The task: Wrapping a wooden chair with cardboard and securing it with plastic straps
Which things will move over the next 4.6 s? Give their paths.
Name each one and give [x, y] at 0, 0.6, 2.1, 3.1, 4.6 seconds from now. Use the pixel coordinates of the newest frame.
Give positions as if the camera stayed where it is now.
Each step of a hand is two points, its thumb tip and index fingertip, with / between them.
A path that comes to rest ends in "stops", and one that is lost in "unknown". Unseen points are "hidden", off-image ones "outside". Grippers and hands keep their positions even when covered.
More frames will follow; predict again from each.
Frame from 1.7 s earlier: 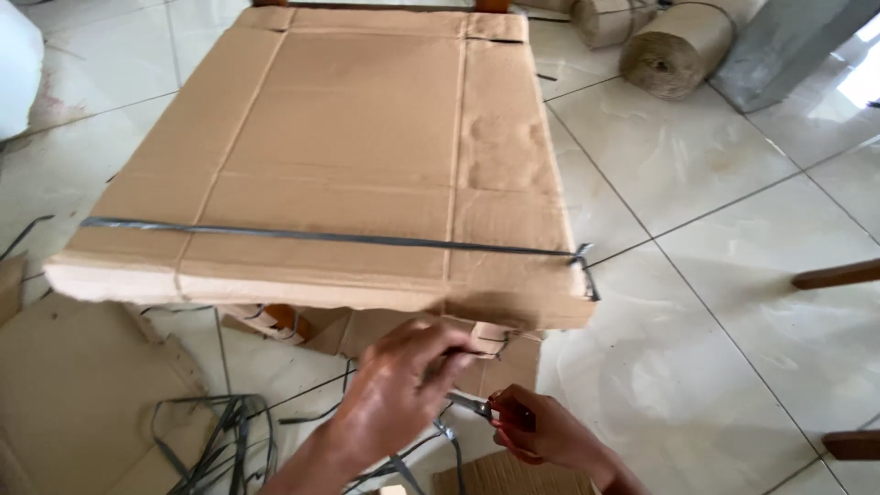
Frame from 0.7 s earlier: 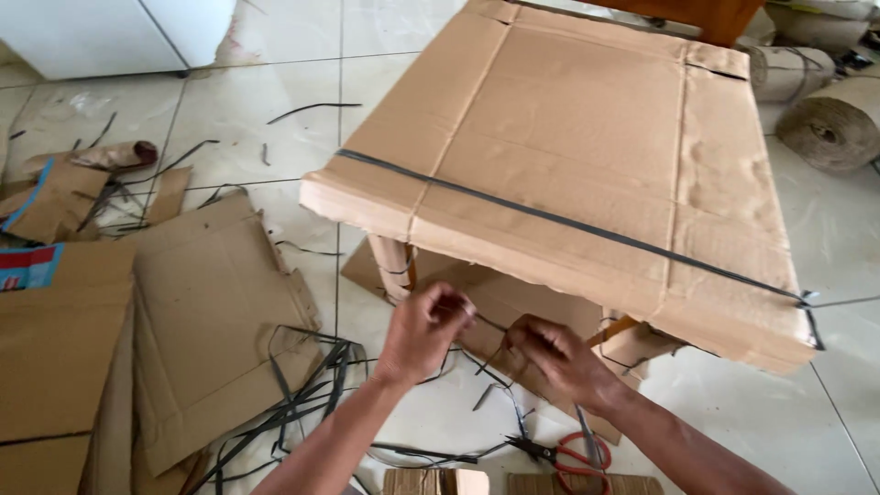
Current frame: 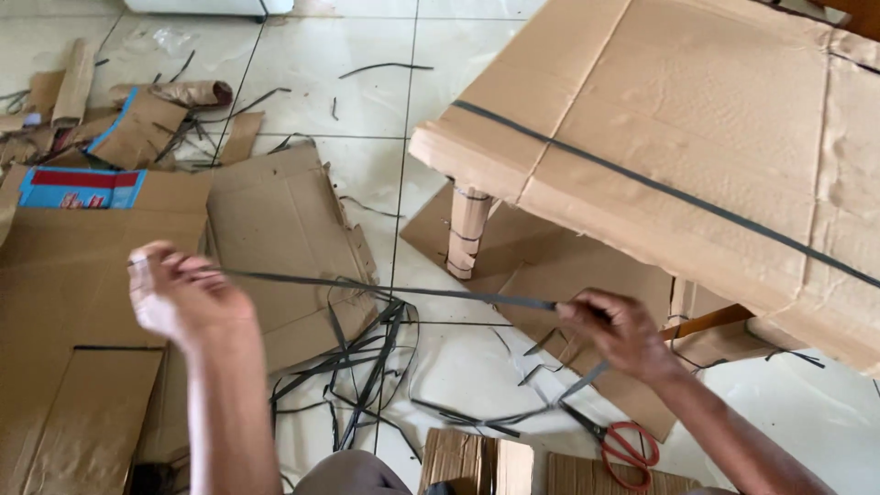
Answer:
long dark gray plastic strap: [399, 290] [386, 334] [458, 324] [397, 348] [451, 341]
left hand: [146, 253]/[155, 256] [68, 360]/[61, 362] [347, 387]/[352, 386] [400, 365]/[398, 362] [426, 325]/[442, 328]
right hand: [565, 314]/[563, 319] [566, 305]/[579, 315] [605, 268]/[606, 272] [435, 331]/[443, 349] [474, 281]/[465, 295]

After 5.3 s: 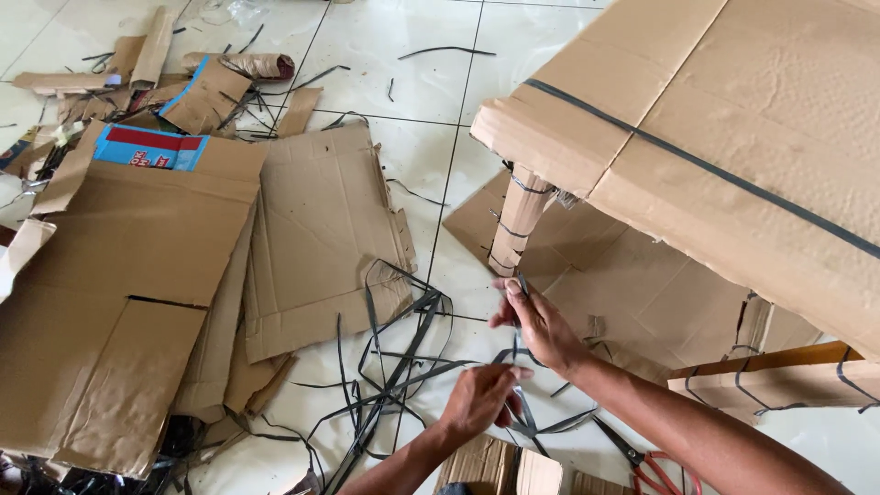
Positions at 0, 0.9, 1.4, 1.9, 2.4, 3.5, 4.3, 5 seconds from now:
long dark gray plastic strap: [517, 351] [489, 372] [484, 376] [483, 368] [489, 359] stops
left hand: [519, 371]/[533, 377] [490, 339]/[493, 328] [491, 344]/[492, 332] [447, 319]/[449, 326] [480, 340]/[481, 335] [481, 344]/[484, 343] [483, 345]/[485, 346] [473, 348]/[478, 336]
right hand: [515, 288]/[490, 287] [489, 343]/[485, 338] [485, 355]/[486, 353] [479, 341]/[477, 349] [494, 327]/[482, 310] [493, 332]/[493, 322] [494, 344]/[487, 332] [487, 343]/[489, 340]

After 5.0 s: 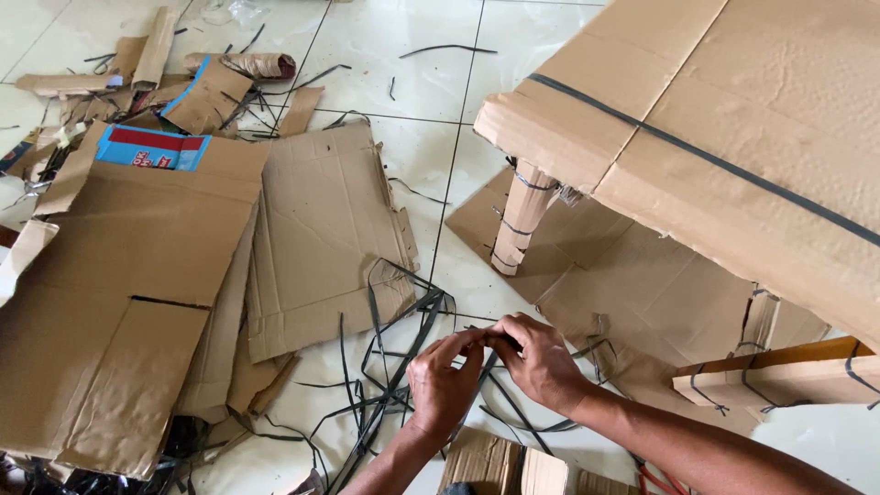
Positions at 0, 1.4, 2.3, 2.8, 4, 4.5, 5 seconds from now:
long dark gray plastic strap: [490, 362] [488, 363] [489, 363] [487, 363] [502, 342] [516, 351] [476, 317]
left hand: [474, 348]/[480, 336] [481, 352]/[477, 344] [490, 354]/[487, 329] [470, 336]/[477, 331] [488, 367]/[489, 387] [515, 370]/[504, 328] [425, 311]/[423, 336]
right hand: [489, 343]/[491, 340] [491, 347]/[491, 337] [492, 341]/[483, 346] [497, 346]/[493, 352] [506, 304]/[510, 299] [493, 304]/[479, 314] [509, 325]/[507, 342]

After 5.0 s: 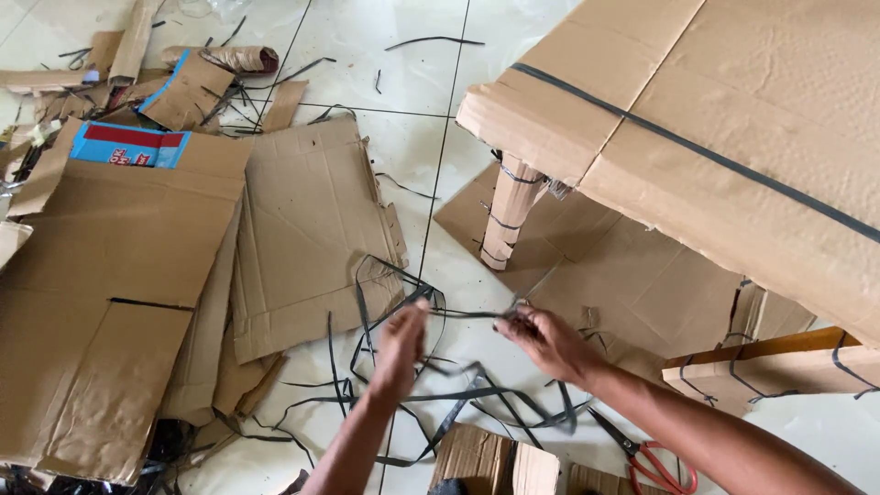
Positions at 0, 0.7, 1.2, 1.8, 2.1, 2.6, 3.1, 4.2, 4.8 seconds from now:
long dark gray plastic strap: [470, 315] [490, 330] [524, 313] [533, 306] [542, 256] [557, 324] [568, 321] [541, 330] [578, 344]
left hand: [419, 310]/[417, 335] [402, 287]/[381, 312] [520, 284]/[502, 300] [521, 267]/[503, 281] [484, 219]/[469, 233] [520, 216]/[514, 228] [488, 169]/[497, 177] [492, 180]/[501, 178] [483, 175]/[486, 173]
right hand: [503, 322]/[502, 338] [559, 371]/[574, 379] [517, 321]/[514, 318] [519, 314]/[524, 270] [563, 267]/[561, 270] [559, 243]/[551, 242] [596, 222]/[598, 241] [536, 227]/[554, 224] [554, 223]/[543, 238]

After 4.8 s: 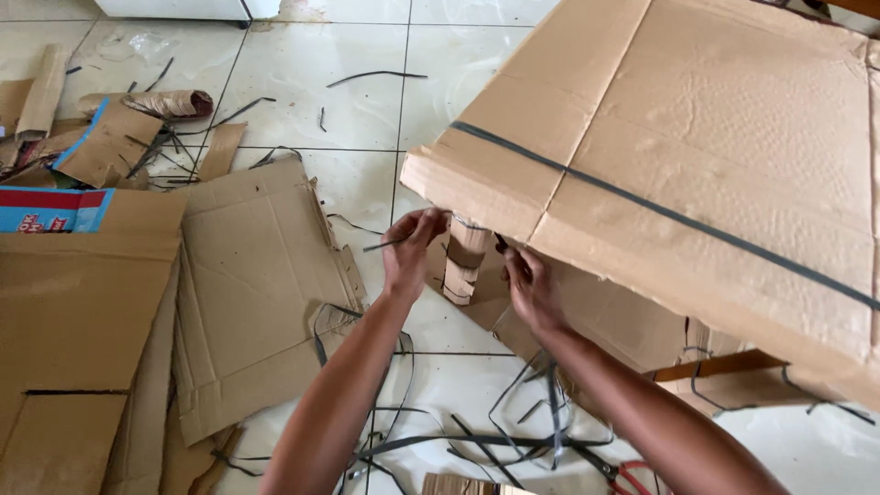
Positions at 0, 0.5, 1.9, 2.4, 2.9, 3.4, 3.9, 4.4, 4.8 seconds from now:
long dark gray plastic strap: [550, 378] [527, 299] [509, 262] [527, 267] [539, 267] [565, 285] [564, 296] [732, 380] [632, 271]
left hand: [434, 213]/[437, 210] [584, 374]/[594, 346] [615, 309]/[612, 304] [653, 331]/[650, 328] [662, 328]/[669, 334] [710, 341]/[711, 332] [679, 357]/[679, 357] [551, 339]/[559, 331] [427, 222]/[422, 237]
right hand: [512, 254]/[503, 269] [586, 336]/[602, 321] [728, 368]/[720, 360] [751, 353]/[747, 345] [757, 351]/[755, 343] [772, 356]/[772, 350] [786, 378]/[790, 383] outside outside

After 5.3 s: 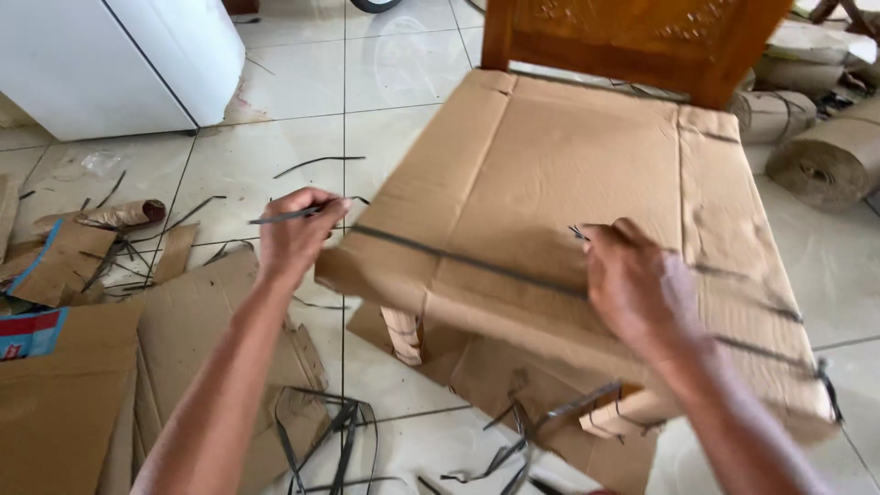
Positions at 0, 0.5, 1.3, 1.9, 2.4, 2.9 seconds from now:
long dark gray plastic strap: [309, 212] [467, 194] [538, 218] [599, 238] [607, 245] [632, 244]
left hand: [346, 206]/[339, 202] [431, 187]/[440, 184] [635, 237]/[634, 235] [702, 266]/[697, 268] [724, 282]/[735, 275] [767, 199]/[778, 221]
right hand: [600, 256]/[587, 246] [633, 249]/[629, 229] [755, 285]/[742, 259] [778, 300]/[762, 289] [760, 289]/[760, 276] [763, 289]/[775, 277]

